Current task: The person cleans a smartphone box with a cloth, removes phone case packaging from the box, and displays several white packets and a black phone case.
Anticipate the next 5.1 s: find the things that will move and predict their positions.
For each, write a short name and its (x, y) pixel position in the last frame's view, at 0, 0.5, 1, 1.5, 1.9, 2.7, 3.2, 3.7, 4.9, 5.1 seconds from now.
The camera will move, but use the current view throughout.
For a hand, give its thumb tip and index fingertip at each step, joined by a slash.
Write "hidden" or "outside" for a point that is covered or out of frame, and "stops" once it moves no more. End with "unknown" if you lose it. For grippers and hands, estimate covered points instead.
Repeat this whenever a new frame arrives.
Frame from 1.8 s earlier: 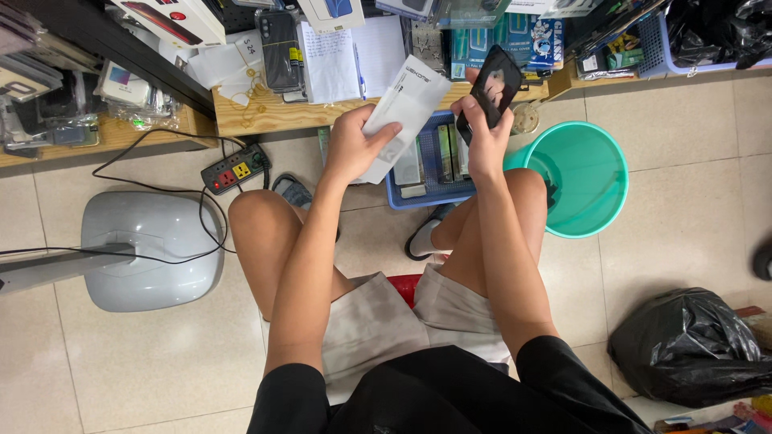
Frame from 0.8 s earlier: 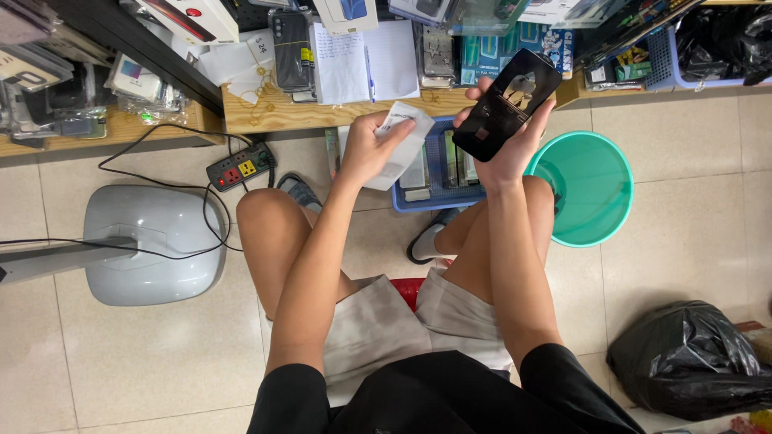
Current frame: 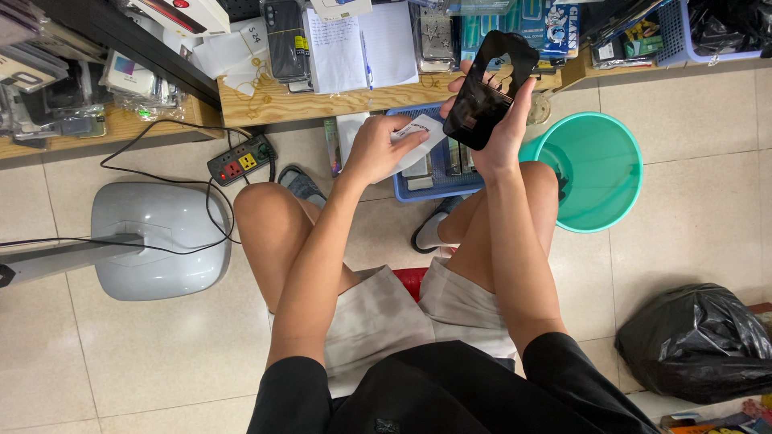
white translucent packet sleeve: (408, 142) (406, 149) (407, 161) (407, 159) (419, 169) (415, 169) (404, 159) (408, 146) (386, 122) (374, 118)
black printed screen protector: (490, 90) (478, 95) (490, 91) (471, 97) (464, 99) (430, 131) hidden hidden hidden hidden
left hand: (428, 132)/(416, 141) (429, 140)/(407, 148) (432, 143)/(419, 153) (431, 145)/(394, 150) (444, 152)/(422, 161) (436, 124)/(429, 143) (422, 116)/(417, 121) (428, 130)/(421, 112) (370, 97)/(374, 81) (361, 92)/(360, 76)
right hand: (532, 82)/(462, 63) (514, 82)/(448, 72) (531, 78)/(464, 66) (504, 77)/(440, 80) (503, 83)/(440, 73) (466, 93)/(430, 100) (419, 130)/(422, 109) (434, 109)/(435, 106) (389, 152)/(407, 103) (394, 129)/(389, 111)

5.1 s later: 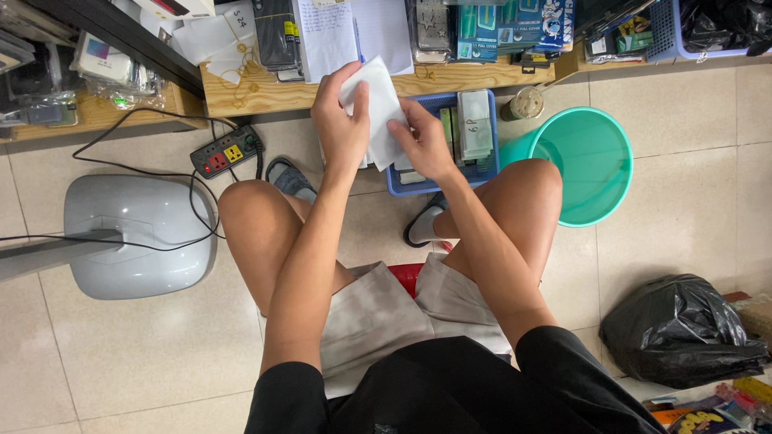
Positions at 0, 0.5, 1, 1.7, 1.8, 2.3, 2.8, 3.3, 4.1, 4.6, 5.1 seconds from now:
white translucent packet sleeve: (378, 111) (423, 132) (408, 140) stops
white translucent packet sleeve: (354, 131) (354, 131) (354, 131) (354, 131) (354, 131) (354, 131) (362, 76) (401, 102) (414, 99) (411, 99) (437, 117)
black printed screen protector: hidden hidden hidden hidden hidden hidden hidden hidden hidden (449, 85) (487, 87)
left hand: (360, 83)/(359, 65) (356, 81)/(362, 77) (367, 75)/(363, 66) (375, 87)/(366, 69) (376, 87)/(365, 68) (368, 88)/(357, 66) (396, 87)/(330, 59) (420, 96)/(397, 62) (396, 122)/(408, 71) (386, 125)/(397, 71) (431, 153)/(426, 93)
right hand: (392, 121)/(387, 102) (442, 134)/(435, 134) (425, 151)/(425, 139) (348, 122)/(355, 116) (337, 120)/(343, 115) (367, 132)/(373, 130) (387, 121)/(394, 121) (384, 151)/(395, 138) (445, 96)/(438, 100) (488, 79)/(476, 84) (488, 121)/(490, 47)

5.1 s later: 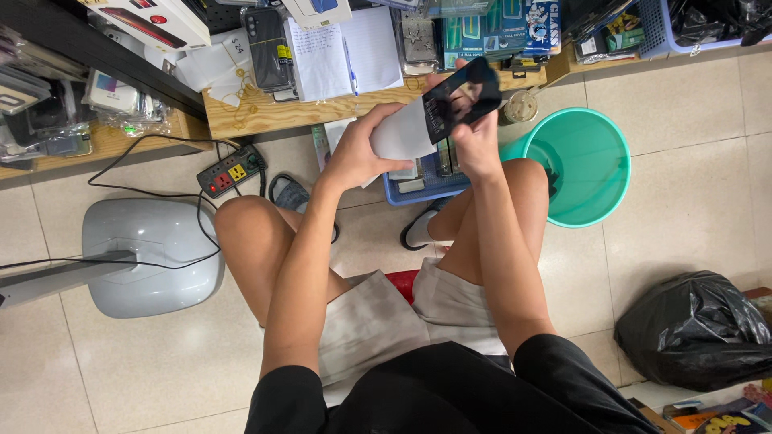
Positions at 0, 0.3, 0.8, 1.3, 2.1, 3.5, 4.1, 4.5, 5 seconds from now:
white translucent packet sleeve: (398, 135) (403, 129) (378, 115) (366, 93) (361, 93) (351, 106) (346, 105) (350, 100) (375, 93)
black printed screen protector: (458, 100) (505, 90) (426, 116) (393, 119) (391, 120) (379, 127) (377, 128) (387, 118) (382, 102)
left hand: (412, 166)/(404, 108) (416, 172)/(404, 102) (361, 98)/(368, 102) (365, 95)/(372, 103) (362, 96)/(367, 105) (382, 103)/(351, 119) (367, 96)/(349, 114) (330, 89)/(341, 113) (366, 101)/(360, 124)
right hand: (460, 133)/(461, 61) (548, 82)/(498, 53) (458, 99)/(412, 104) (421, 106)/(369, 109) (419, 109)/(368, 125) (405, 120)/(372, 146) (400, 120)/(360, 145) (408, 120)/(368, 125) (376, 131)/(395, 96)

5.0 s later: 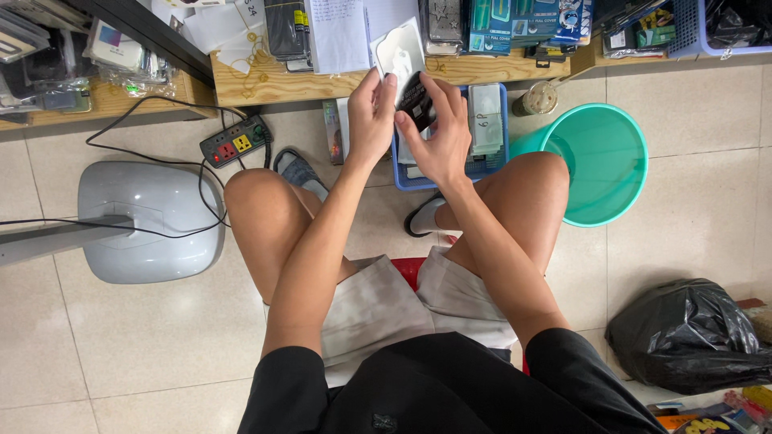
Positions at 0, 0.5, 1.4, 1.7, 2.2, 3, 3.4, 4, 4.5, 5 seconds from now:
white translucent packet sleeve: (398, 70) (392, 79) (387, 84) (384, 88) (399, 86) (371, 74) (386, 75) (408, 68) (401, 72) (388, 67)
black printed screen protector: (408, 80) (398, 79) (398, 84) (416, 94) (478, 99) (437, 112) (453, 105) (469, 97) (470, 102) (478, 100)
left hand: (392, 77)/(382, 101) (381, 65)/(370, 94) (379, 68)/(373, 93) (401, 83)/(399, 82) (404, 86)/(398, 94) (349, 62)/(323, 43) (321, 57)/(344, 65) (360, 70)/(365, 61) (364, 70)/(364, 77) (317, 51)/(321, 46)
right hand: (399, 111)/(421, 74) (426, 101)/(430, 75) (422, 111)/(430, 82) (400, 123)/(443, 74) (476, 92)/(464, 65) (431, 109)/(410, 97) (439, 100)/(429, 82) (457, 95)/(450, 75) (461, 93)/(449, 77) (474, 89)/(452, 74)

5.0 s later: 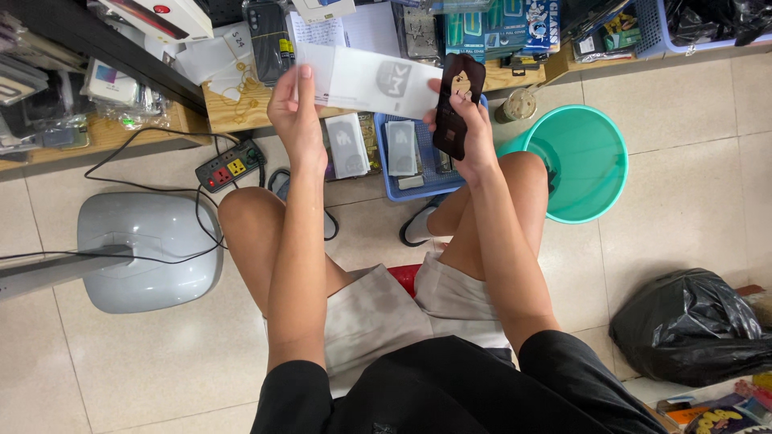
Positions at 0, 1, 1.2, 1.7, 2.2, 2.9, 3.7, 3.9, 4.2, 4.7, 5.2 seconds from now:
white translucent packet sleeve: (372, 82) (397, 149) (401, 160) (405, 164) (403, 166) (418, 166) (399, 160) (394, 159) (390, 154) (400, 139) (389, 138)
black printed screen protector: (458, 106) (500, 92) (492, 90) (476, 96) (469, 99) (443, 97) hidden hidden hidden hidden hidden
left hand: (305, 71)/(309, 67) (415, 122)/(398, 142) (424, 139)/(415, 149) (426, 149)/(398, 158) (426, 152)/(401, 161) (425, 138)/(424, 144) (413, 123)/(418, 122) (412, 119)/(408, 109) (407, 119)/(402, 93) (410, 133)/(407, 127) (395, 110)/(394, 101)
right hand: (453, 97)/(432, 85) (548, 83)/(493, 56) (536, 80)/(478, 59) (514, 78)/(461, 74) (503, 77)/(451, 80) (483, 86)/(441, 77) (429, 111)/(415, 102) (409, 123)/(410, 117) (410, 130)/(420, 127) (429, 109)/(429, 103) (426, 108)/(421, 88)

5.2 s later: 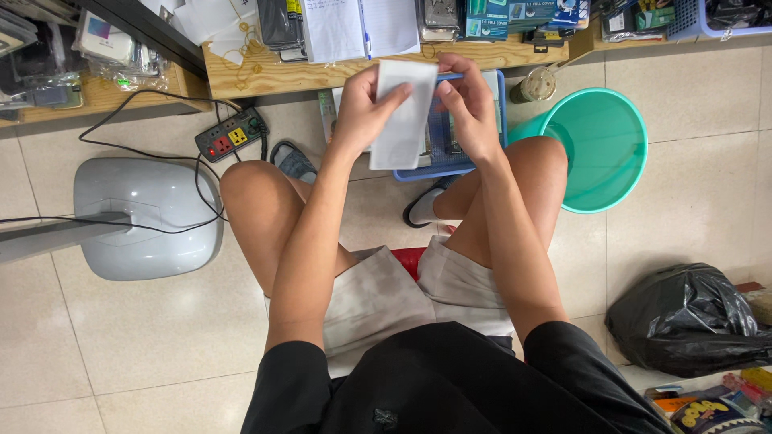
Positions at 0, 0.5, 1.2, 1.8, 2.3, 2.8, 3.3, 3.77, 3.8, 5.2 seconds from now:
white translucent packet sleeve: (402, 115) (395, 82) (415, 120) (409, 113) stops
white translucent packet sleeve: (349, 110) (349, 110) (349, 110) (349, 110) (350, 111) (348, 54) (371, 88) (384, 89) (383, 89) (399, 82)
left hand: (410, 84)/(409, 74) (346, 48)/(354, 43) (341, 52)/(361, 40) (424, 102)/(428, 95) (425, 97)/(426, 86) (388, 59)/(346, 39) (388, 53)/(365, 41) (402, 72)/(379, 62) (404, 72)/(378, 61) (391, 108)/(402, 51)
right hand: (444, 84)/(439, 61) (418, 100)/(415, 104) (422, 137)/(428, 134) (342, 136)/(368, 117) (367, 125)/(374, 129) (388, 109)/(384, 98) (392, 156)/(398, 135) (406, 136)/(407, 135) (410, 135)/(408, 133) (463, 74)/(450, 85)

